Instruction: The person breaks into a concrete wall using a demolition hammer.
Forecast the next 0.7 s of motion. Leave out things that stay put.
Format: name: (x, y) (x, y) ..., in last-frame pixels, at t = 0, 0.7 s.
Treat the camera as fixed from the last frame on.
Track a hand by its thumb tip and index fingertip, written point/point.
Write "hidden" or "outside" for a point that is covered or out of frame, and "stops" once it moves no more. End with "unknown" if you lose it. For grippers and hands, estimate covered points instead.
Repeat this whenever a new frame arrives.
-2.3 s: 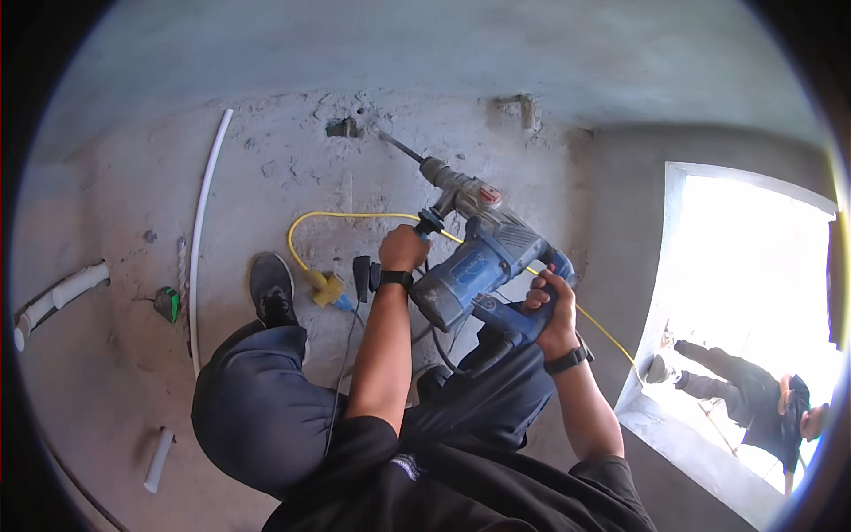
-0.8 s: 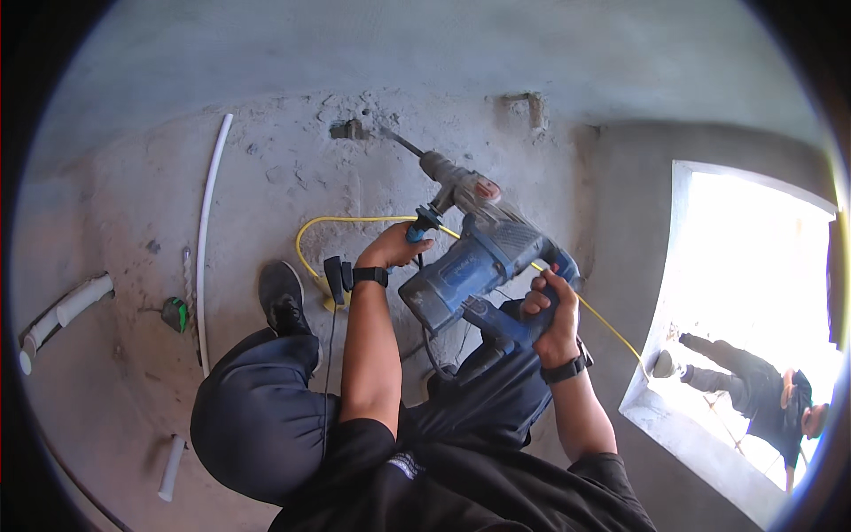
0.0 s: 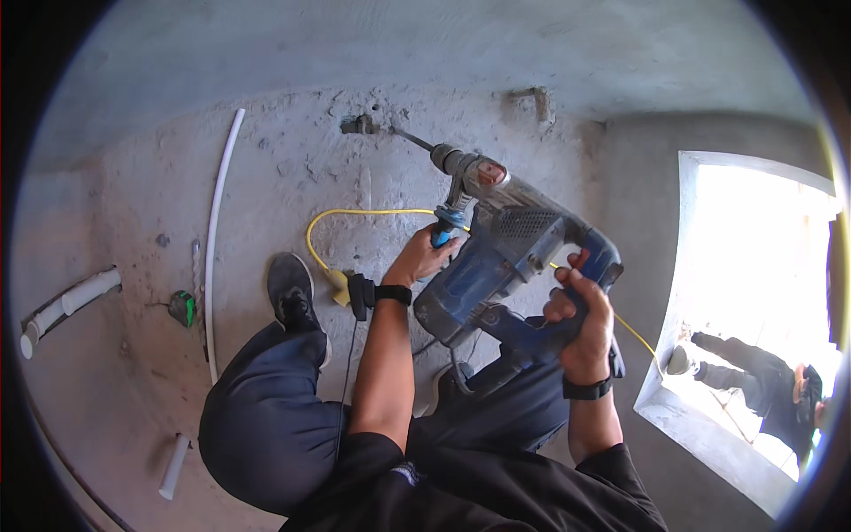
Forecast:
blue and gray demolition hammer: (503, 246) (510, 192)
left hand: (459, 242)/(452, 237) (490, 200)/(494, 193)
right hand: (578, 272)/(576, 255) (571, 184)/(561, 160)

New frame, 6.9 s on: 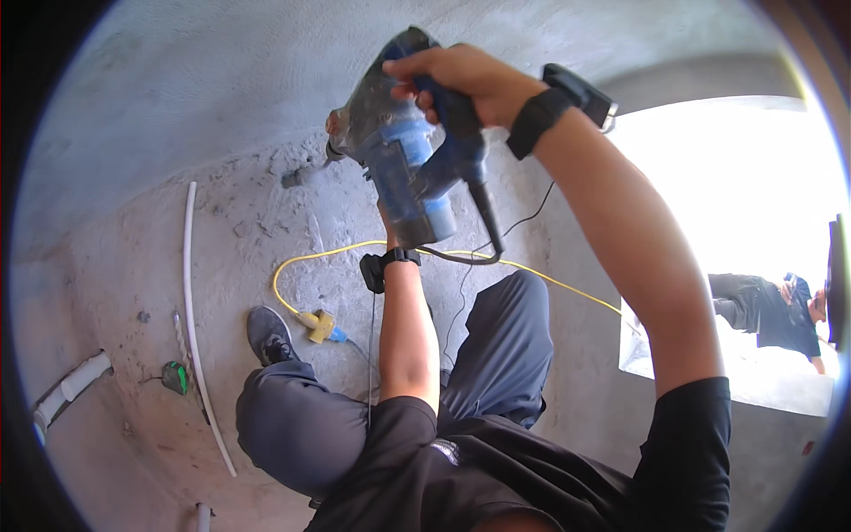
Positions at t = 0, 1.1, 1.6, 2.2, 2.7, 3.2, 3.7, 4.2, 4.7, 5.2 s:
blue and gray demolition hammer: (396, 133) (373, 145) (382, 152) (413, 153) (421, 163) (434, 169) (443, 176) (447, 185) (455, 190) (445, 202)
right hand: (384, 68)/(394, 79) (369, 90)/(383, 97) (385, 88)/(398, 100) (433, 98)/(438, 106) (452, 104)/(458, 115) (479, 107)/(479, 126) (489, 134)/(490, 137) (496, 147)/(496, 151) (506, 158)/(507, 160) (498, 171)/(501, 173)

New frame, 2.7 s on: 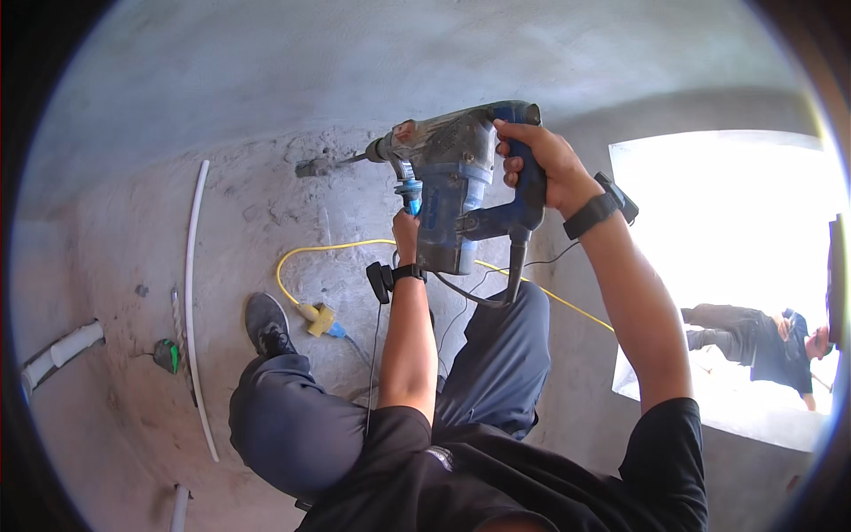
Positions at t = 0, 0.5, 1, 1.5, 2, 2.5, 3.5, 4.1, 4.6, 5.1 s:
blue and gray demolition hammer: (455, 170) (466, 178) (474, 186) (476, 195) (482, 201) (472, 211) (471, 224) stops
left hand: (425, 205)/(420, 211) (433, 206)/(421, 219) (439, 206)/(422, 224) (435, 215)/(418, 230) (435, 218)/(417, 233) (422, 222)/(407, 235) (414, 232)/(398, 241) stops
right hand: (500, 121)/(504, 133) (524, 128)/(521, 146) (529, 155)/(529, 158) (531, 168)/(531, 171) (539, 179)/(540, 182) (529, 190)/(531, 192) (525, 212)/(527, 211) (524, 215)/(524, 216) stops

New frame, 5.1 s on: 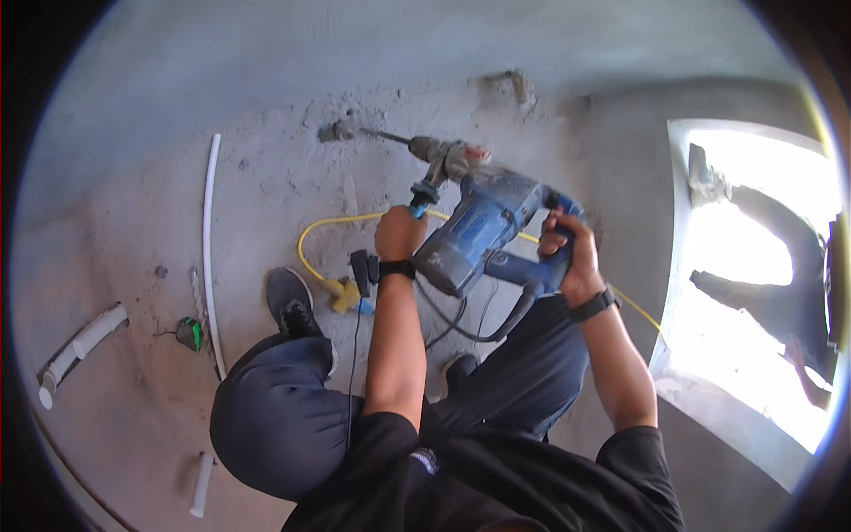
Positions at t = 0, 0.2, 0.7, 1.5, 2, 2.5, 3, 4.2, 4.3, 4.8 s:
blue and gray demolition hammer: (492, 209) (490, 209) (490, 209) (499, 214) (490, 216) (494, 227) (488, 221) (478, 223) (496, 229) (483, 228)
left hand: (425, 210)/(408, 218) (424, 214)/(407, 222) (422, 212)/(407, 219) (426, 217)/(411, 223) (419, 214)/(404, 221) (425, 218)/(409, 224) (419, 222)/(406, 227) (418, 219)/(405, 222) (424, 228)/(410, 231) (410, 217)/(400, 222)
right hand: (558, 208)/(557, 207) (555, 207)/(555, 206) (556, 210)/(557, 210) (558, 215)/(559, 214) (550, 218)/(550, 218) (556, 223)/(556, 224) (550, 221)/(550, 222) (543, 229)/(545, 228) (555, 233)/(555, 230) (541, 222)/(541, 222)

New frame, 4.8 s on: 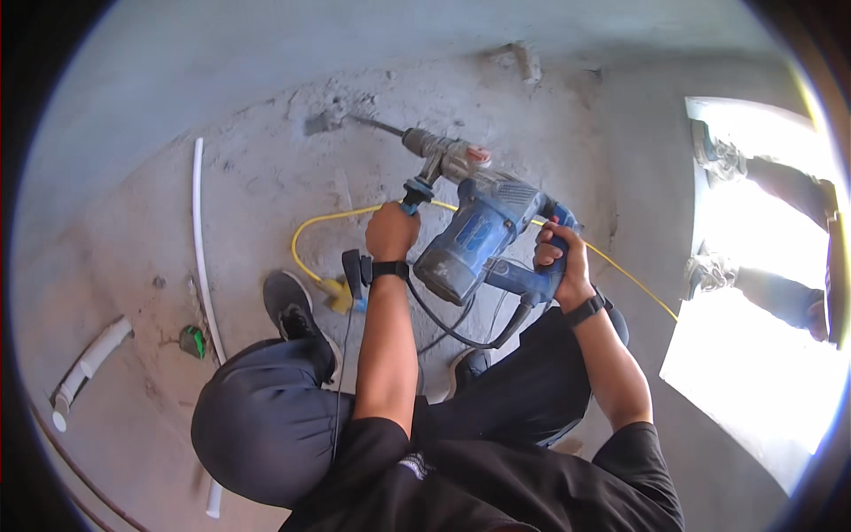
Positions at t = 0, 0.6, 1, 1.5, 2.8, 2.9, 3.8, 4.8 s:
blue and gray demolition hammer: (493, 215) (493, 215) (491, 219) (488, 224) (482, 216) (482, 217) (470, 226) (426, 207)
left hand: (415, 205)/(404, 210) (419, 206)/(405, 212) (417, 211)/(406, 214) (412, 208)/(400, 214) (408, 209)/(397, 213) (409, 210)/(397, 213) (396, 211)/(385, 215) (394, 202)/(395, 200)
right hand: (558, 209)/(557, 209) (556, 218)/(556, 216) (560, 227)/(560, 225) (551, 230)/(552, 227) (545, 227)/(546, 224) (544, 229)/(545, 227) (531, 237)/(533, 234) (517, 210)/(510, 210)

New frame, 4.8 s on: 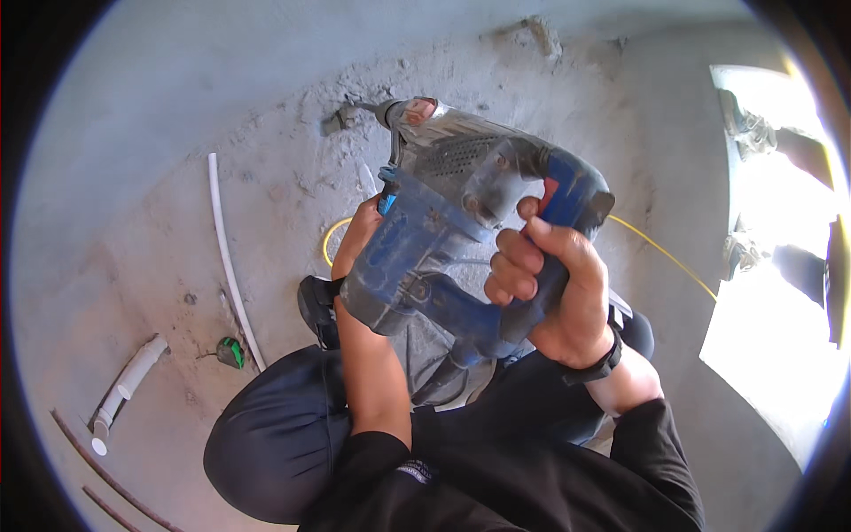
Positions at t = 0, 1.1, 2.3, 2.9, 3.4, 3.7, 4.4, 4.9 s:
blue and gray demolition hammer: (452, 213) (500, 100) (418, 20) (370, 22) (340, 43) (369, 29) (370, 31) (408, 38)
left hand: (419, 206)/(421, 202) (486, 146)/(493, 157) (463, 100)/(474, 97) (465, 88)/(429, 62) (415, 106)/(435, 103) (406, 99)/(427, 107) (451, 89)/(441, 75) (466, 98)/(439, 80)
right hand: (547, 217)/(541, 217) outside/(545, 9) outside unknown

